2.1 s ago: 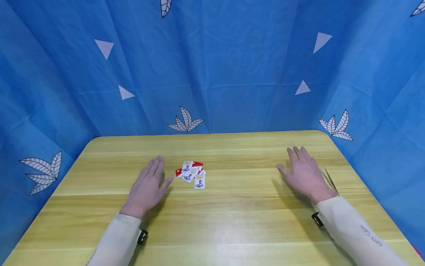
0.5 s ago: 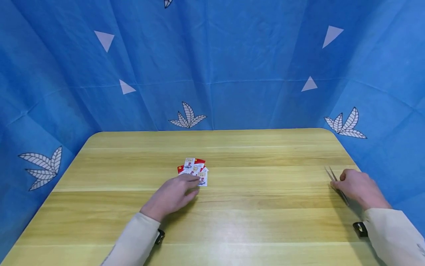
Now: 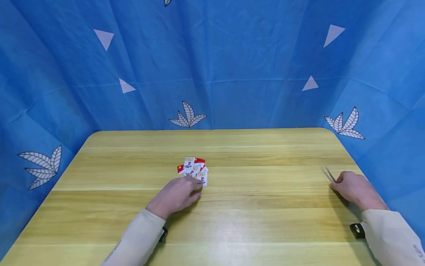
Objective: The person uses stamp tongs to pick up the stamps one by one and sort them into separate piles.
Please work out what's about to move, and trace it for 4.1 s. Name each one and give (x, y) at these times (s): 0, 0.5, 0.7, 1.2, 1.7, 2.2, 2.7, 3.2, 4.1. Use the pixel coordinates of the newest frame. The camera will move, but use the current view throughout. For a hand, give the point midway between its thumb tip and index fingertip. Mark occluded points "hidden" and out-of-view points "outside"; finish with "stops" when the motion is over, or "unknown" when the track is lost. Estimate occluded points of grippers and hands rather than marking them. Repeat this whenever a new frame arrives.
metal stamp tongs: (330, 178) (325, 171) (322, 169) (290, 165) (266, 167) (258, 169) (241, 172) (232, 173) (225, 173)

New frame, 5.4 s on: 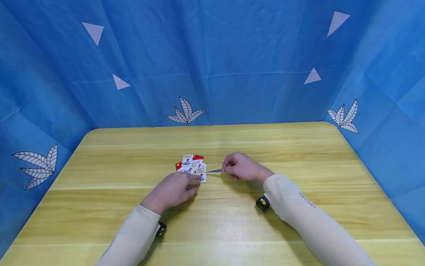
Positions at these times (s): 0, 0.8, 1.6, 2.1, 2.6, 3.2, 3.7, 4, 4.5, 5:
metal stamp tongs: (220, 171) (227, 169) (249, 161) (262, 158) (272, 154) (288, 151) (302, 150) (305, 148) (302, 146) (303, 150)
white illustrated postage stamp: (201, 175) (205, 173) (226, 164) (238, 159) (247, 154) (262, 152) (276, 150) (280, 148) (278, 148) (280, 155)
left hand: (202, 186) (194, 177) (192, 179) (192, 182) stops
right hand: (226, 170) (232, 168) (253, 161) (265, 158) (275, 155) (291, 152) (305, 150) (307, 147) (305, 146) (306, 151)

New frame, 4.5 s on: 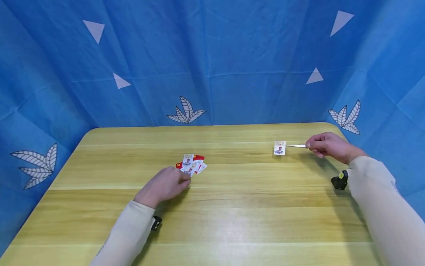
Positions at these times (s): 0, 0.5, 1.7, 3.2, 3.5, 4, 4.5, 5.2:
metal stamp tongs: (304, 146) (305, 150) (299, 143) (248, 160) (240, 162) (223, 167) (215, 168) (212, 171)
left hand: (192, 184) (192, 184) (193, 182) (193, 179) stops
right hand: (307, 146) (308, 151) (302, 143) (253, 160) (244, 163) (228, 168) (219, 168) (215, 172)

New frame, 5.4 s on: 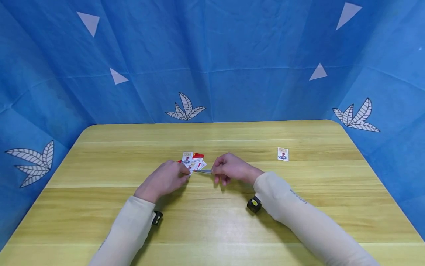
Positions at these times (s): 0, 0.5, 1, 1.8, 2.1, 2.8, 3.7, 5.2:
metal stamp tongs: (210, 171) (207, 173) (208, 171) (217, 170) (226, 168) (242, 166) (261, 168) (310, 162)
white illustrated postage stamp: (191, 168) (191, 168) (191, 168) (198, 167) (205, 165) (220, 161) (235, 163) (282, 157)
left hand: (192, 176) (192, 176) (192, 178) (189, 175) (189, 173) (191, 167) stops
right hand: (214, 173) (211, 174) (212, 172) (222, 170) (230, 168) (247, 167) (266, 168) (314, 162)

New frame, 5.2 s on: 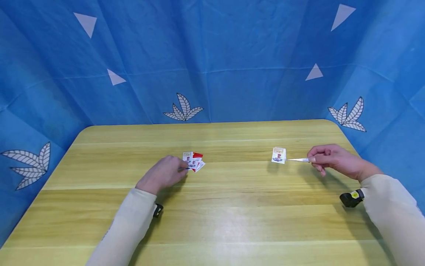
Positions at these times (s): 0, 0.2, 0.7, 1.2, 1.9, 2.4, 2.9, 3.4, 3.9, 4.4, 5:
metal stamp tongs: (306, 160) (311, 158) (316, 158) (317, 159) (315, 154) (298, 150) (281, 155) (262, 155) (240, 151) (230, 156) (215, 158)
white illustrated postage stamp: (279, 155) (284, 154) (291, 155) (289, 161) stops
right hand: (310, 160) (315, 159) (321, 158) (322, 159) (317, 155) (300, 151) (287, 156) (265, 155) (244, 152) (234, 156) (219, 158)

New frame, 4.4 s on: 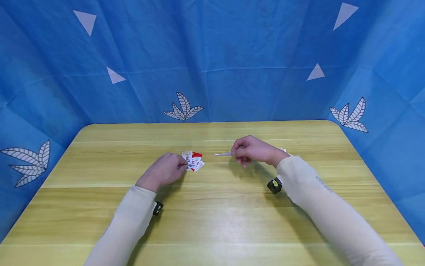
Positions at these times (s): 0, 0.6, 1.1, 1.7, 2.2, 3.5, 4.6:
metal stamp tongs: (230, 154) (215, 156) (209, 159) (207, 161) (207, 161) (205, 160) (214, 157)
right hand: (234, 155) (219, 157) (214, 159) (212, 161) (212, 161) (210, 160) (219, 156)

